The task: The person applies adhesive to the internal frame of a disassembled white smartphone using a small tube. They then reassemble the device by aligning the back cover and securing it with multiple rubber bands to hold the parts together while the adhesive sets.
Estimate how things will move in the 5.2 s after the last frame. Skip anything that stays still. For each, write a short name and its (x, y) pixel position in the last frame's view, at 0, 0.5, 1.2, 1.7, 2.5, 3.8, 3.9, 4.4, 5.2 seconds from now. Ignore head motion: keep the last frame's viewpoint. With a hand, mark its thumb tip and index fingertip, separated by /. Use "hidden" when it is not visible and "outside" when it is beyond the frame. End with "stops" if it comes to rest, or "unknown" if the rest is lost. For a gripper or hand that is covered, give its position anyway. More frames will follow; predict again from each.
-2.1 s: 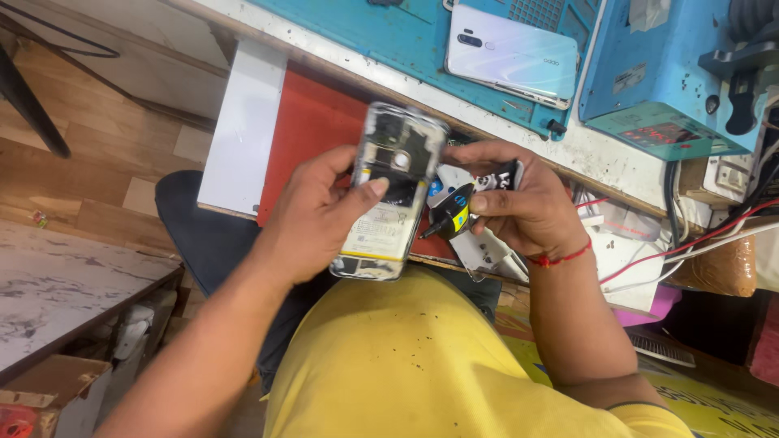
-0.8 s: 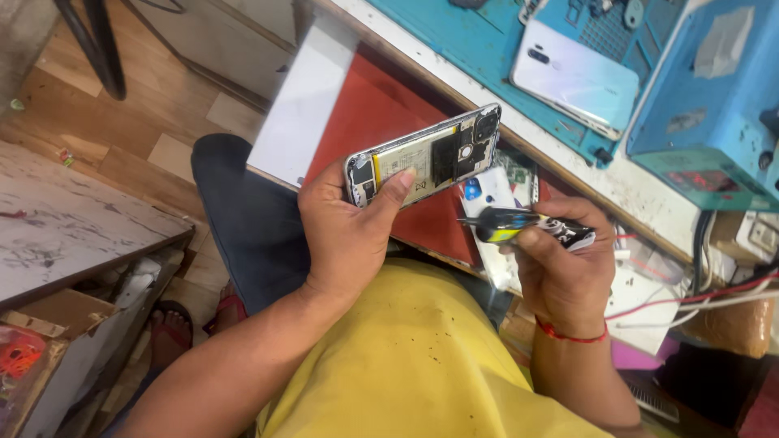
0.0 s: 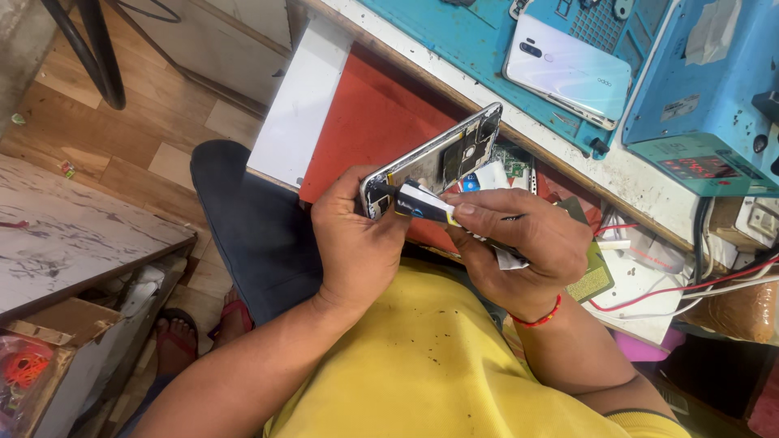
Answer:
black and yellow adhesive tube: (453, 215) (462, 210) (477, 203) (492, 198) (518, 184) (550, 171) (551, 170) (561, 169) (574, 163)
right hand: (458, 214)/(468, 210) (469, 208)/(476, 206) (475, 201)/(492, 200) (488, 199)/(506, 198) (512, 184)/(533, 187) (538, 171)/(562, 173) (540, 171)/(564, 171) (546, 171)/(572, 175) (561, 163)/(584, 166)

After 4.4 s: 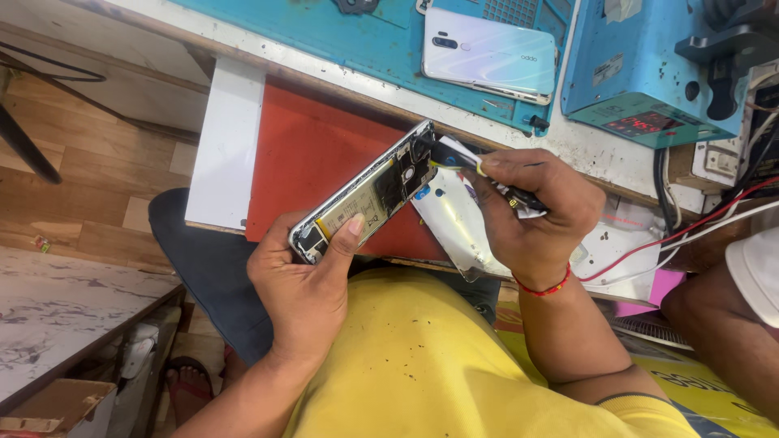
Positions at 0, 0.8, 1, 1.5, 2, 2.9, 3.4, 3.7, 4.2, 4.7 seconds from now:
opened smartphone body: (364, 193) (366, 190) (365, 190) (355, 179) (388, 200) (389, 218) (296, 159) (287, 162) stops
black and yellow adhesive tube: (484, 169) (496, 160) (496, 161) (513, 193) (477, 195) (492, 188) (502, 207) (478, 231) (469, 230) (466, 236)
left hand: (354, 223)/(341, 220) (354, 223)/(341, 220) (354, 224)/(341, 221) (327, 214)/(311, 190) (371, 240)/(354, 216) (396, 257)/(391, 233) (336, 193)/(311, 163) (328, 195)/(301, 167) stops
right hand: (472, 173)/(494, 174) (487, 160)/(506, 161) (489, 162)/(508, 162) (517, 186)/(522, 173) (483, 194)/(481, 185) (484, 194)/(513, 189) (484, 214)/(506, 206) (469, 238)/(484, 234) (463, 238)/(469, 235) (460, 244)/(465, 243)

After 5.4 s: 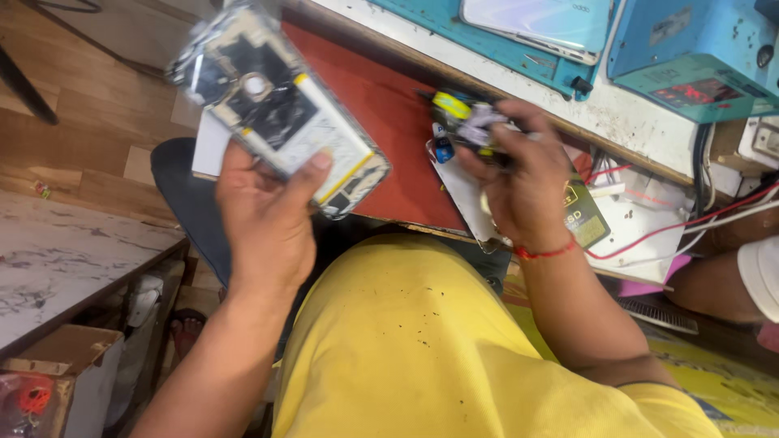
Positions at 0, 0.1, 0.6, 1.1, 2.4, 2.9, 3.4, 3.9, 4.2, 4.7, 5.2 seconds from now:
opened smartphone body: (280, 112) (266, 112) (303, 145) (337, 155) (384, 191) (382, 194) (383, 196) (395, 204) (403, 212) (412, 212) (393, 199)
black and yellow adhesive tube: (472, 124) (437, 120) (398, 97) stops
white phone back cover: (464, 189) (469, 186) (496, 175) (485, 163) (375, 192) (373, 195) (374, 197) (388, 206) (397, 214) (406, 214) (386, 201)
left hand: (326, 154)/(292, 124) (312, 158)/(279, 120) (337, 184)/(306, 145) (362, 194)/(344, 149) (344, 175)/(382, 172) (363, 190)/(387, 183) (364, 193)/(389, 183) (378, 202)/(393, 206) (383, 211)/(393, 216) (396, 213)/(393, 231) (373, 200)/(384, 211)
right hand: (501, 125)/(502, 104) (471, 122)/(469, 104) (481, 157)/(504, 108) (475, 192)/(506, 129) (391, 181)/(391, 102) (394, 177)/(392, 99) (403, 148)/(400, 84) (424, 148)/(417, 124) (412, 160)/(402, 135) (413, 160)/(409, 137) (422, 126)/(404, 91)

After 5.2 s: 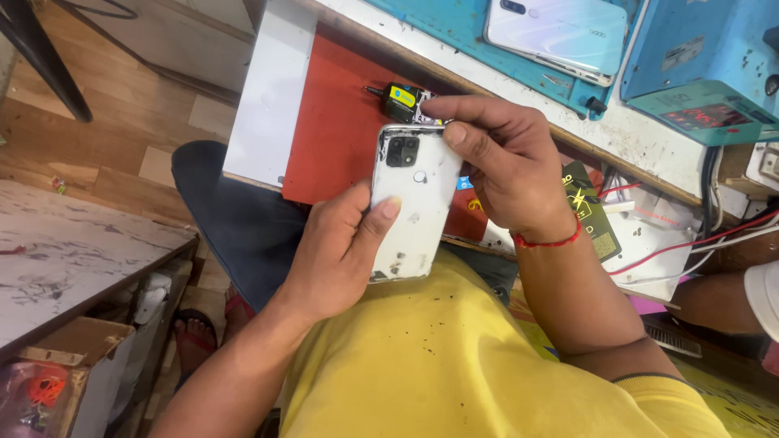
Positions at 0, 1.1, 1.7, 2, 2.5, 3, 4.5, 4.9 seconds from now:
opened smartphone body: (411, 202) (359, 161) (402, 194) (398, 197) (407, 198) (391, 213) (412, 204) (472, 186)
white phone back cover: (411, 202) (359, 161) (402, 195) (398, 198) (408, 200) (391, 213) (412, 204) (472, 186)
left hand: (392, 202)/(401, 213) (322, 174)/(296, 139) (366, 228)/(359, 201) (368, 231)/(365, 204) (379, 225)/(375, 215) (384, 225)/(385, 213) (419, 195)/(423, 185) (479, 175)/(484, 150)
right hand: (444, 133)/(427, 100) (441, 185)/(447, 136) (476, 175)/(482, 140) (474, 177)/(476, 143) (429, 172)/(439, 149) (439, 186)/(436, 133) (527, 162)/(529, 157) (510, 162)/(507, 147)

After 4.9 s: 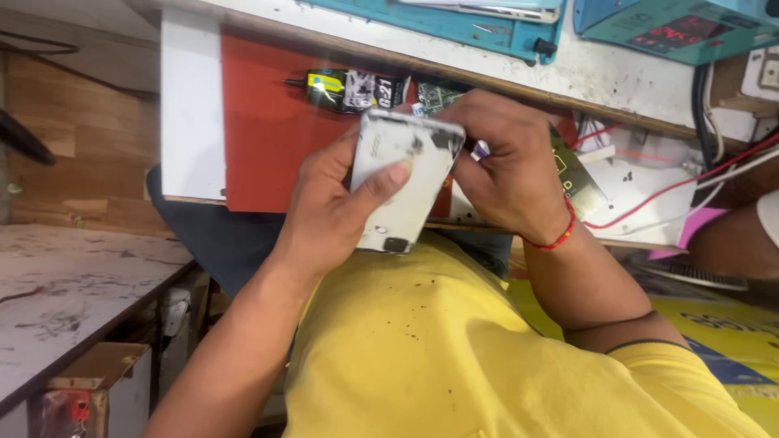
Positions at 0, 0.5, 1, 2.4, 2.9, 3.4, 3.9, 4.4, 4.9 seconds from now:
opened smartphone body: (402, 180) (395, 202) (383, 203) (190, 204) (368, 214) (306, 223) (320, 235) (347, 268) (245, 154)
white phone back cover: (402, 180) (395, 202) (383, 203) (190, 204) (371, 220) (306, 223) (320, 235) (347, 268) (245, 154)
yellow rubber band: hidden hidden hidden (313, 201) (402, 188) (313, 176) (328, 178) (393, 224) (178, 122)
left hand: (401, 168)/(410, 138) (388, 195)/(403, 181) (377, 190)/(394, 180) (197, 166)/(221, 149) (348, 241)/(348, 224) (305, 195)/(325, 181) (318, 206)/(344, 196) (374, 253)/(374, 250) (219, 170)/(212, 145)
right hand: (447, 142)/(437, 128) (441, 150)/(420, 136) (434, 160)/(409, 140) (579, 325)/(562, 324) (391, 247)/(370, 165) (389, 200)/(363, 157) (387, 177)/(357, 156) (348, 186)/(365, 203) (333, 227)/(321, 174)

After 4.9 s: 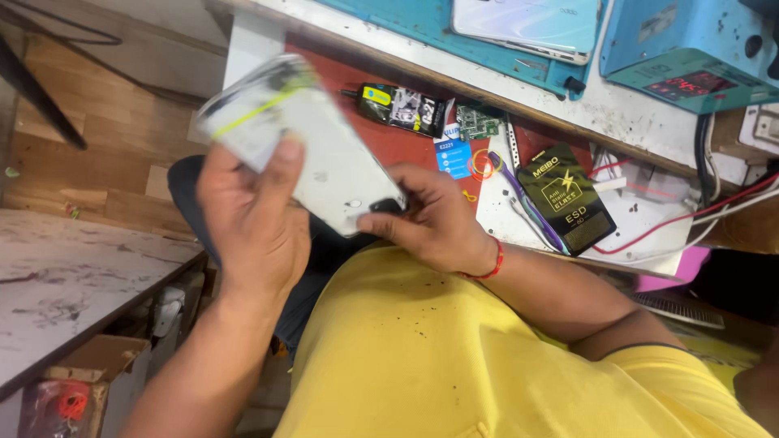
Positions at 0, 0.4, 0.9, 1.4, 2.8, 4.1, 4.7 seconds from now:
opened smartphone body: (302, 146) (375, 218) (364, 211) (369, 211) (387, 217) (304, 220) (394, 239)
white phone back cover: (302, 146) (375, 218) (364, 211) (369, 211) (387, 217) (304, 220) (397, 250)
yellow rubber band: (258, 108) (348, 280) (361, 256) (371, 261) (383, 284) (270, 286) hidden
yellow rubber band: (482, 164) (482, 164) (482, 164) (491, 163) hidden (392, 243) (400, 228)
left hand: (286, 155)/(281, 133) (361, 248)/(355, 225) (371, 205)/(372, 195) (377, 200)/(380, 189) (380, 197)/(392, 184) (315, 198)/(324, 179) (369, 251)/(382, 232)
right hand: (365, 226)/(360, 175) (408, 194)/(423, 131) (496, 139)/(504, 122) (504, 173)/(503, 161) (409, 177)/(407, 160) (563, 291)/(578, 186) (408, 245)/(416, 214)

